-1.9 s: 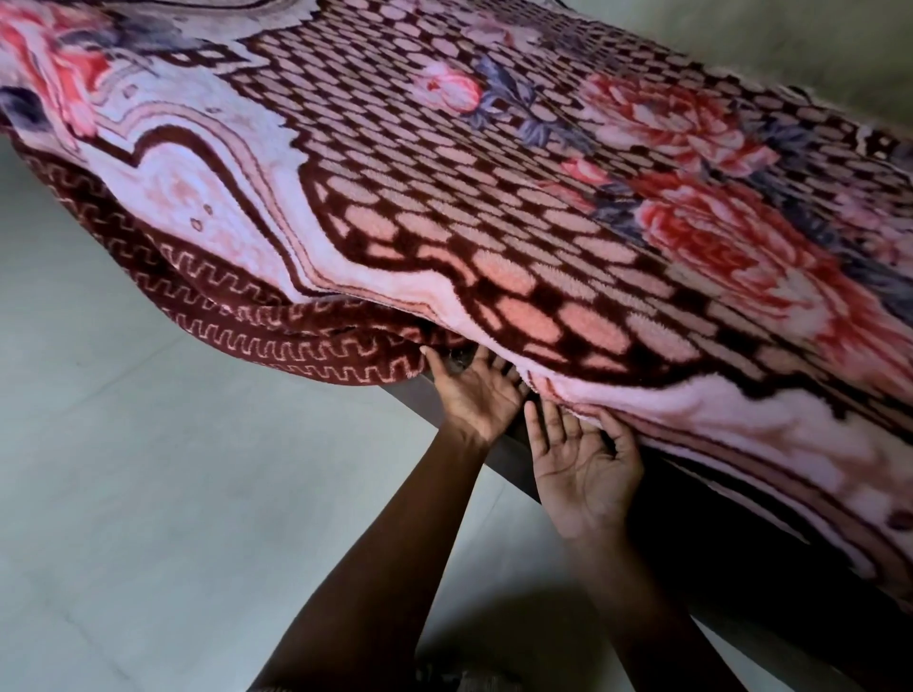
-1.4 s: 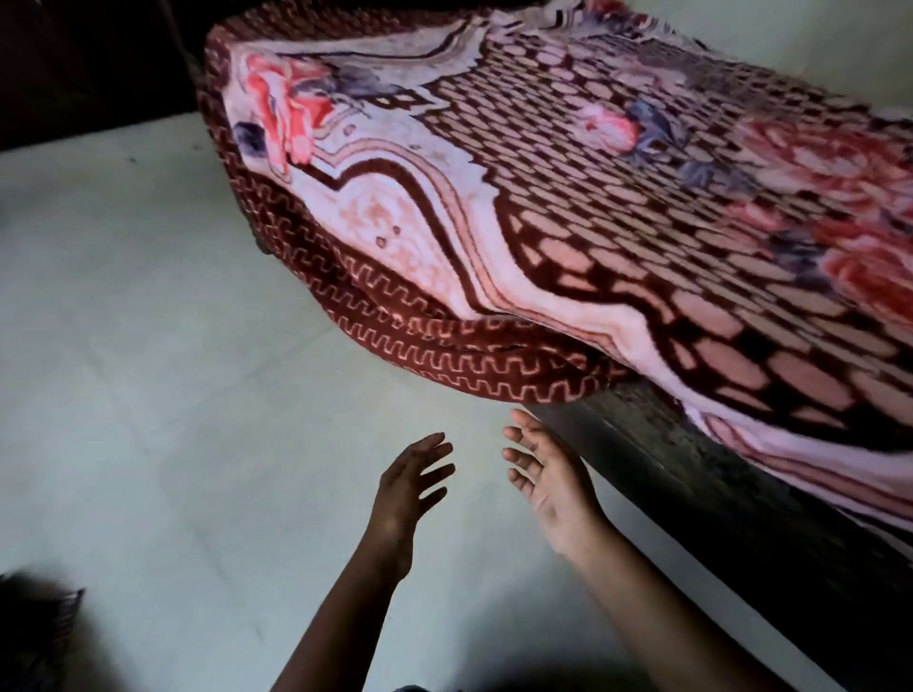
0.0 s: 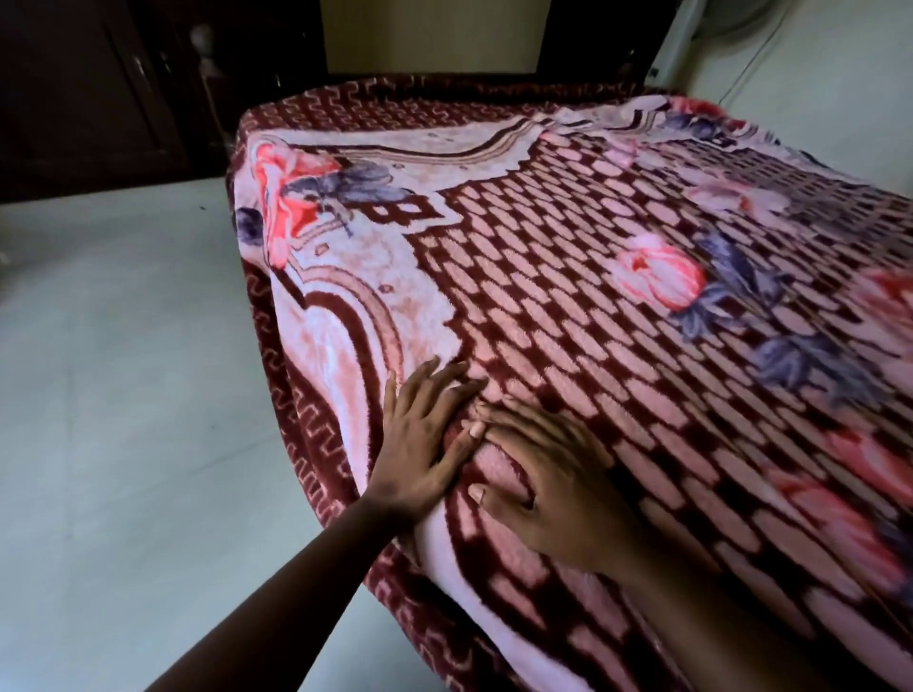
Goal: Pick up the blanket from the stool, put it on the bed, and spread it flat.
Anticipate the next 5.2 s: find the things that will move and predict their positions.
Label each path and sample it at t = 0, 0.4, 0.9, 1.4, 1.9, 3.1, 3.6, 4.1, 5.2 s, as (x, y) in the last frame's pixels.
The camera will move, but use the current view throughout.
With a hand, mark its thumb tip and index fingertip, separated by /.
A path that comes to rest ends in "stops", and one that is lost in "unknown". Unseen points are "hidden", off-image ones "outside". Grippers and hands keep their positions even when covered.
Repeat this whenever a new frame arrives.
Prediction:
pink and maroon floral blanket: (599, 328) (623, 324) (500, 200) (500, 200) (500, 200) (439, 301) (454, 309) (455, 315) (494, 331)
left hand: (478, 417)/(483, 375) (475, 451)/(479, 396) outside/(27, 295) outside/(5, 129) (129, 52)/(154, 65) (204, 170)/(227, 158) (212, 179)/(225, 164) (232, 173)/(253, 183) (227, 260)/(253, 257)
right hand: (477, 481)/(477, 421) (478, 486)/(478, 428) (218, 345)/(256, 317) (196, 155)/(201, 158) (184, 100)/(202, 98) (224, 192)/(242, 203) (231, 210)/(234, 201) (211, 204)/(224, 196) (221, 288)/(220, 283)

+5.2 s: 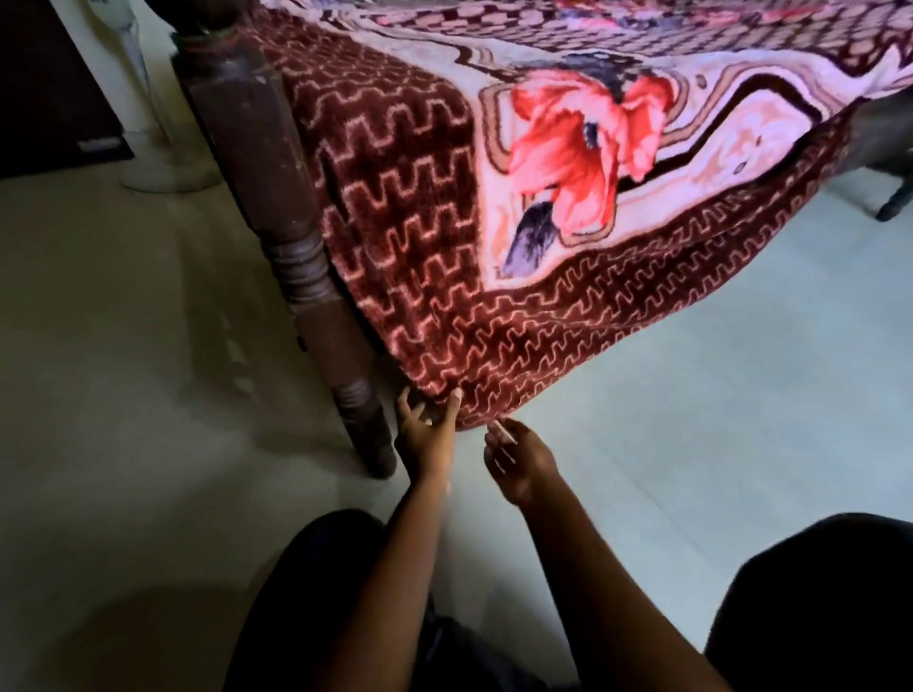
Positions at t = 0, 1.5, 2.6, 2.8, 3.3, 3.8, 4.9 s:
pink and maroon floral blanket: (571, 164) (531, 235) (541, 209) (544, 197) (556, 185) (567, 154) (566, 146)
left hand: (465, 393)/(421, 386) (484, 422)/(479, 395) (492, 370)/(482, 360) (494, 380)/(478, 366) (481, 350)/(476, 372) (493, 327)/(482, 332) unknown
right hand: (498, 420)/(494, 418) (511, 426)/(514, 424) (524, 397)/(522, 409) (520, 365)/(506, 374) (500, 368)/(501, 377) (515, 332)/(503, 339) (492, 329)/(505, 344)

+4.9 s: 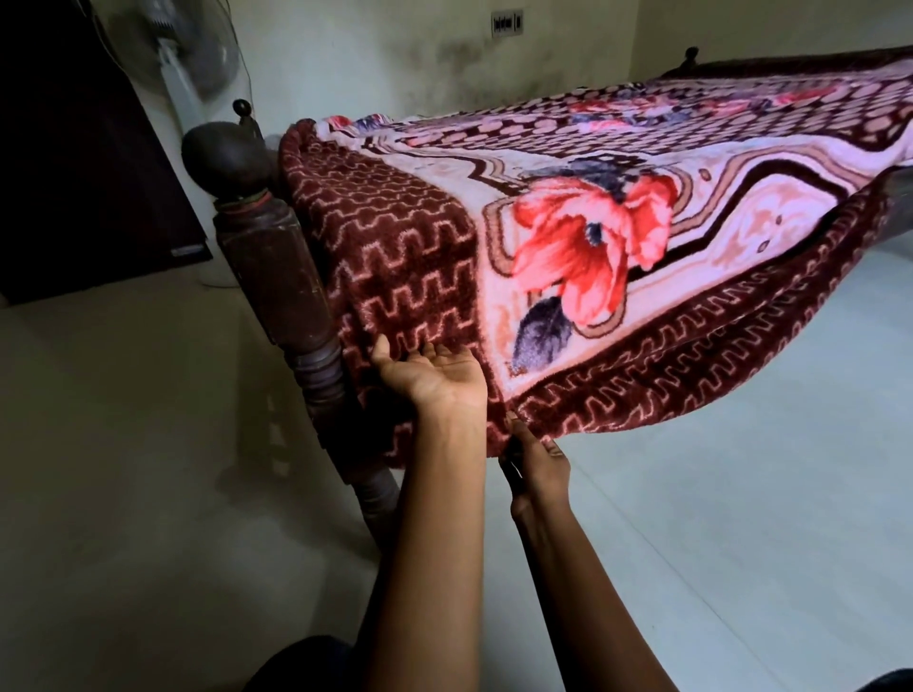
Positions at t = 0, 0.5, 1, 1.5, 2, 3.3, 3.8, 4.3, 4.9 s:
pink and maroon floral blanket: (585, 228) (588, 225) (613, 197) (609, 169) (602, 185) (601, 180) (623, 184) (601, 189) (638, 188)
right hand: (507, 419)/(520, 435) (508, 418)/(521, 436) (499, 372)/(509, 383) (507, 277)/(485, 254) (473, 301)/(441, 291) (655, 303)/(644, 316) (683, 278)/(678, 326) (656, 306)/(636, 335) (681, 316)/(670, 336)

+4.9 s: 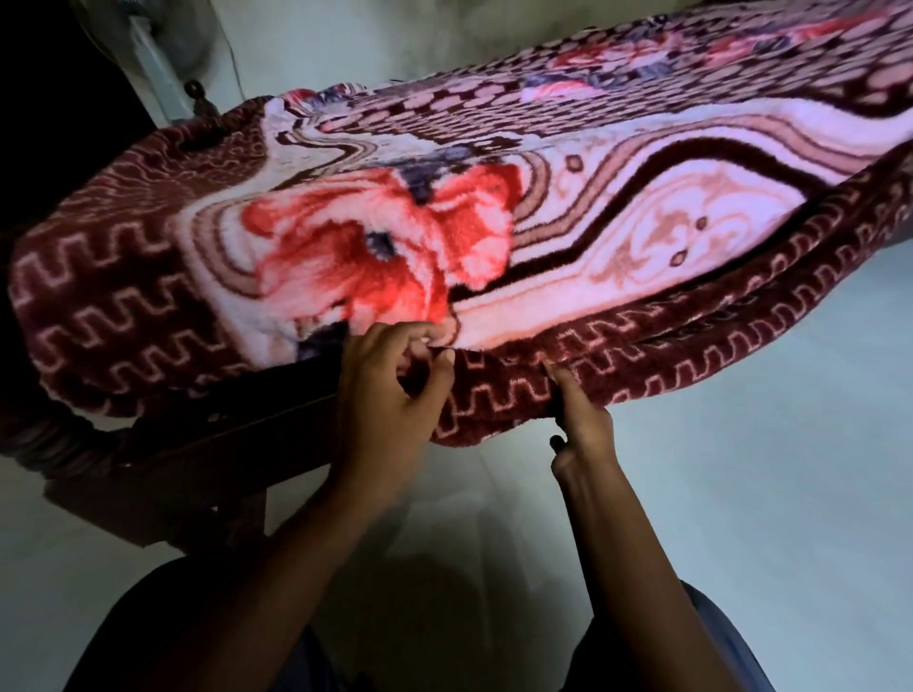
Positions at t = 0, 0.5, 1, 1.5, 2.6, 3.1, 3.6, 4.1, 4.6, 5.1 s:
pink and maroon floral blanket: (456, 207) (476, 220) (480, 238) (470, 231) (487, 222) (483, 209) (488, 205) (506, 202) (514, 166) (496, 160)
left hand: (453, 352)/(446, 345) (483, 349)/(498, 376) (478, 423)/(483, 398) (514, 367)/(543, 401) (537, 380)/(549, 398) (529, 377)/(533, 365) (483, 286)/(512, 289) (430, 292)/(475, 276) (443, 255)/(471, 242) (440, 243)/(473, 236)
right hand: (546, 365)/(546, 383) (562, 390)/(552, 400) (546, 405)/(540, 399) (549, 399)/(541, 389) (561, 404)/(555, 408) (574, 382)/(561, 387) (560, 384)/(556, 392) (571, 379)/(557, 381) (615, 334)/(547, 325) (574, 223)/(529, 224)

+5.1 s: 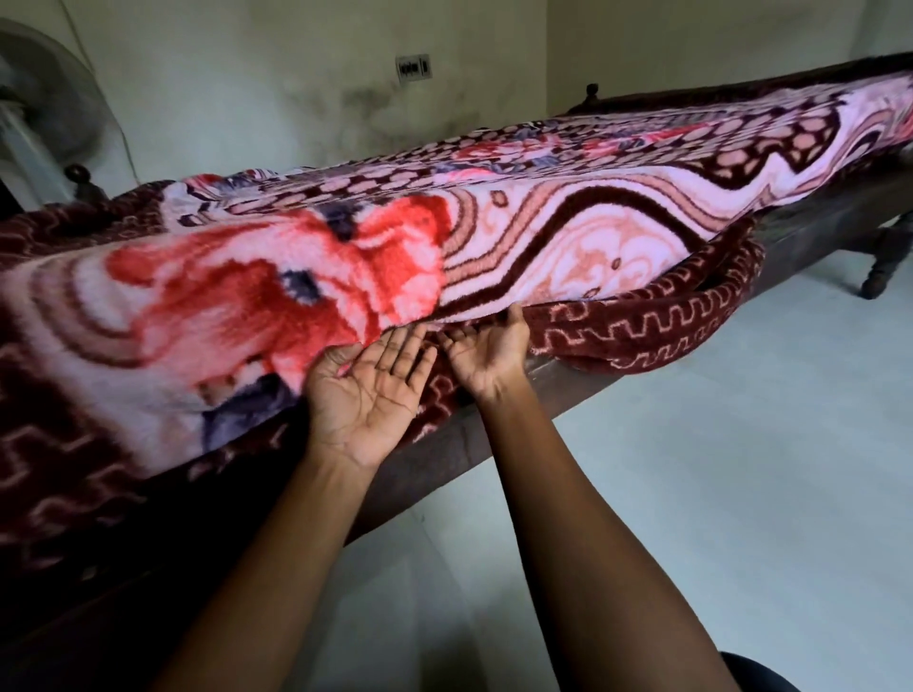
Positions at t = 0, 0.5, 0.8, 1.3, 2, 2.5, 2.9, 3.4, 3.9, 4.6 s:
pink and maroon floral blanket: (428, 243) (384, 263) (360, 268) (338, 274) (352, 281) (373, 271) (465, 238) (516, 213) (530, 211) (533, 206)
left hand: (383, 330)/(412, 317) (251, 415)/(320, 392) (240, 401)/(303, 364) (198, 454)/(248, 417) (308, 417)/(326, 376) (337, 410)/(332, 381) (503, 357)/(523, 349) (606, 338)/(613, 341) (654, 295)/(650, 330) (638, 335)/(644, 338)
right hand: (508, 297)/(463, 299) (462, 404)/(412, 395) (419, 351)/(369, 344) (377, 396)/(324, 383) (444, 350)/(395, 340) (491, 360)/(472, 347) (651, 349)/(642, 342) (659, 279)/(642, 323) (669, 329)/(668, 322) (653, 303)/(658, 319)

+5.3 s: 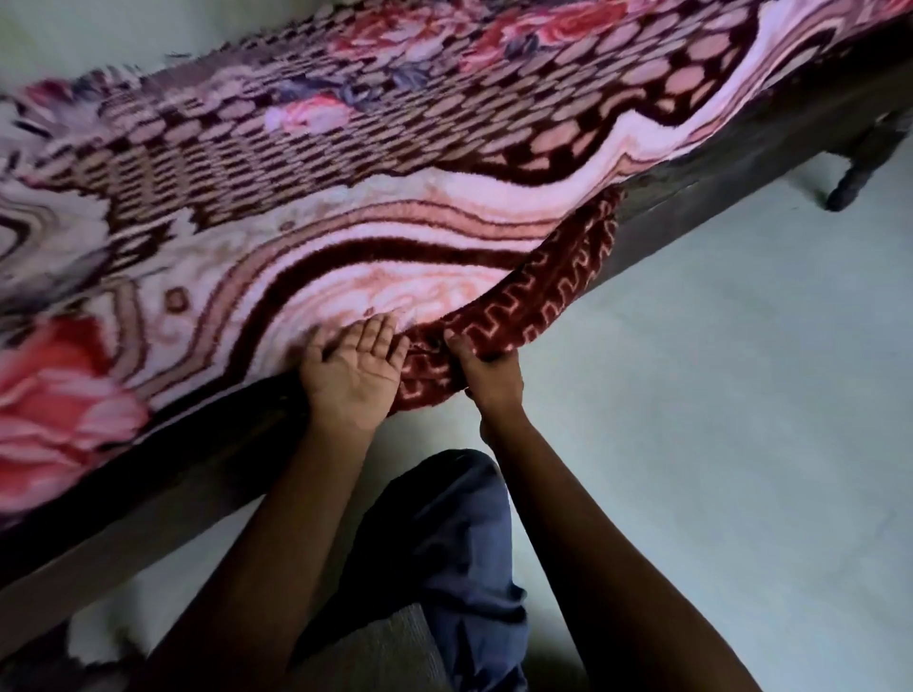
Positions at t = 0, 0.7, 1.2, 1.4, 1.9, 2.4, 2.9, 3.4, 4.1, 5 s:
pink and maroon floral blanket: (357, 185) (371, 142) (355, 160) (340, 155) (323, 140) (275, 145) (317, 140) (375, 105) (413, 110) (430, 108)
left hand: (329, 329)/(372, 316) (352, 297)/(389, 300) (335, 293)/(370, 277) (355, 300)/(373, 283) (240, 356)/(288, 341) (253, 338)/(276, 326) (362, 326)/(386, 304) (416, 249)/(435, 241) (469, 244)/(481, 227) (471, 219)/(478, 221)
right hand: (446, 332)/(482, 331) (474, 317)/(506, 321) (477, 291)/(466, 293) (471, 259)/(444, 253) (429, 362)/(419, 368) (378, 286)/(345, 282) (531, 311)/(518, 303) (547, 253)/(536, 254) (617, 226)/(578, 213) (567, 185)/(525, 181)

